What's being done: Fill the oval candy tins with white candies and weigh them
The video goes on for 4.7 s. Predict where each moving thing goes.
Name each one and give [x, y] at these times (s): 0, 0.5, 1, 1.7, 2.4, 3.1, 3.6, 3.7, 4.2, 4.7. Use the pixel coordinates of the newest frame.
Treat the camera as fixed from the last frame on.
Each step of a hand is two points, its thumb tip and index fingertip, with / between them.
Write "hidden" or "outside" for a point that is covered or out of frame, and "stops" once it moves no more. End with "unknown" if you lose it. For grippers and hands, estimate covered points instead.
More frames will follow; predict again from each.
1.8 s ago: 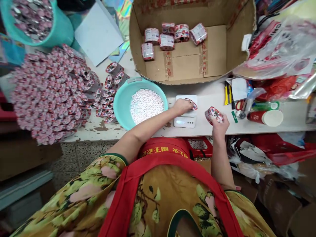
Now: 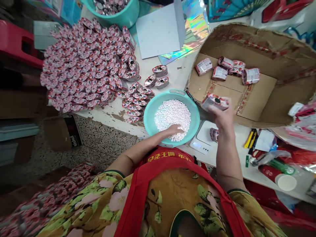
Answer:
oval pink candy tin: [214, 135] [214, 135] [214, 135] [214, 135] [214, 135] [214, 135] [214, 135] [214, 135] [213, 130] [199, 140]
oval pink candy tin: [215, 103] [193, 127] [180, 126] [181, 122] [184, 122] [180, 121] [221, 149] [235, 159] [223, 148] [214, 135]
left hand: [186, 131]/[183, 127] [175, 111]/[175, 116] [180, 113]/[177, 113] [182, 104]/[179, 109] [182, 98]/[184, 104] [180, 105]/[178, 115] [201, 120]/[196, 124] [211, 134]/[209, 134] [210, 133]/[208, 134] [196, 142]/[193, 142]
right hand: [209, 104]/[218, 97] [186, 130]/[190, 121] [175, 129]/[177, 123] [175, 126]/[178, 119] [178, 125]/[181, 117] [176, 125]/[178, 117] [215, 151]/[220, 144] [230, 157]/[236, 153] [221, 148]/[225, 144] [193, 146]/[197, 136]

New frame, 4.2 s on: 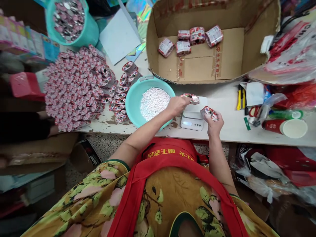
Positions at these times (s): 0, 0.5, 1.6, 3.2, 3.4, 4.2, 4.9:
oval pink candy tin: [191, 99] [176, 112] [146, 105] [106, 112] stops
oval pink candy tin: [209, 115] [197, 106] stops
oval pink candy tin: [166, 47] [166, 47] [166, 47] [161, 114] [163, 111] [152, 109] [153, 107]
left hand: [188, 103]/[186, 105] [171, 113]/[170, 114] [135, 98]/[139, 101] [169, 101]/[168, 97] unknown
right hand: [204, 114]/[211, 110] [171, 118]/[175, 109] [141, 112]/[146, 103] [154, 116]/[158, 108] [157, 111]/[162, 104] [146, 112]/[150, 106] [148, 111]/[150, 105]

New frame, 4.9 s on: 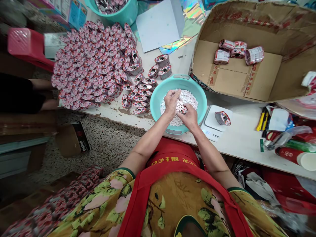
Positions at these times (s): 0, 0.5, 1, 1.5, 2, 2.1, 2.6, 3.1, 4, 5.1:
oval pink candy tin: [182, 109] [186, 109] [189, 109] [192, 111] [195, 111] [195, 111] [193, 113] [196, 112] [242, 128] [222, 117]
left hand: [181, 88]/[178, 95] [190, 88]/[185, 94] [194, 87]/[188, 93] [200, 91]/[193, 95] [189, 92]/[185, 95] [196, 108]/[194, 107] [200, 92]/[196, 96] [207, 94]/[202, 99] unknown
right hand: [178, 112]/[180, 106] [180, 112]/[183, 105] [183, 111]/[186, 105] [184, 113]/[187, 108] [190, 114]/[192, 108] [189, 114]/[191, 109] [188, 115]/[190, 109] [190, 114]/[192, 108] [236, 126]/[244, 125] [239, 133]/[241, 131]

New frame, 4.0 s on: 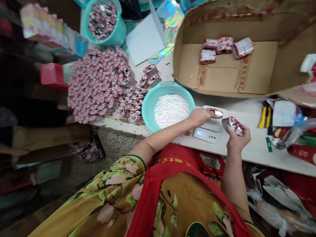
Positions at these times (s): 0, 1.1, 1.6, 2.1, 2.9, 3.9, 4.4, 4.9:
oval pink candy tin: [233, 126] [213, 116] stops
oval pink candy tin: [208, 57] [208, 57] [208, 57] [204, 56] [177, 118] [171, 117] [174, 115] [176, 113]
right hand: [226, 125]/[236, 122] [230, 131]/[234, 130] [227, 63]/[233, 57] [209, 53]/[205, 59] [174, 119]/[177, 113] [165, 120]/[168, 116] [169, 118]/[171, 112] [170, 117]/[173, 111]

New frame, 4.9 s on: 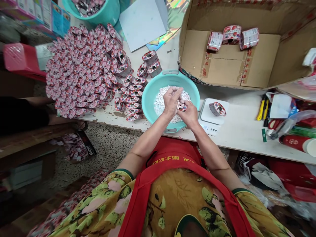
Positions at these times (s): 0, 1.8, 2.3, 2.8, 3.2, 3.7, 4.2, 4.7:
oval pink candy tin: [218, 109] [221, 107] [99, 110] [111, 107] stops
oval pink candy tin: [182, 105] [238, 123] [220, 111] stops
oval pink candy tin: [215, 41] [215, 41] [215, 41] [212, 39] [208, 82] [183, 102] [181, 109] [176, 107]
left hand: [182, 84]/[178, 91] [216, 109]/[218, 112] [109, 110]/[105, 115] unknown
right hand: [177, 109]/[179, 103] [235, 121]/[243, 120] [232, 95]/[249, 88] [214, 38]/[215, 44] [201, 81]/[209, 72] [185, 108]/[185, 96] [179, 113]/[178, 104] [173, 109]/[173, 102]

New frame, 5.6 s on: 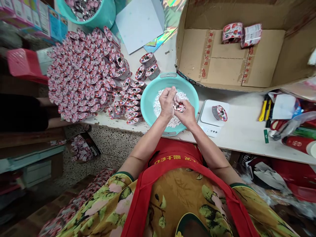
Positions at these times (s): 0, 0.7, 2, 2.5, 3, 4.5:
oval pink candy tin: [220, 113] [220, 113] [219, 105] [156, 109] [111, 112] [111, 112]
oval pink candy tin: [179, 106] [180, 106] [236, 124] [222, 110] stops
oval pink candy tin: [232, 33] [232, 33] [232, 33] [232, 33] [230, 29] [197, 105]
left hand: [173, 83]/[175, 92] [160, 82]/[167, 90] [212, 108]/[210, 107] unknown
right hand: [173, 110]/[175, 103] [176, 112]/[177, 102] [229, 124]/[240, 120] [244, 74]/[262, 62] [229, 33]/[241, 25] [191, 110]/[194, 99]

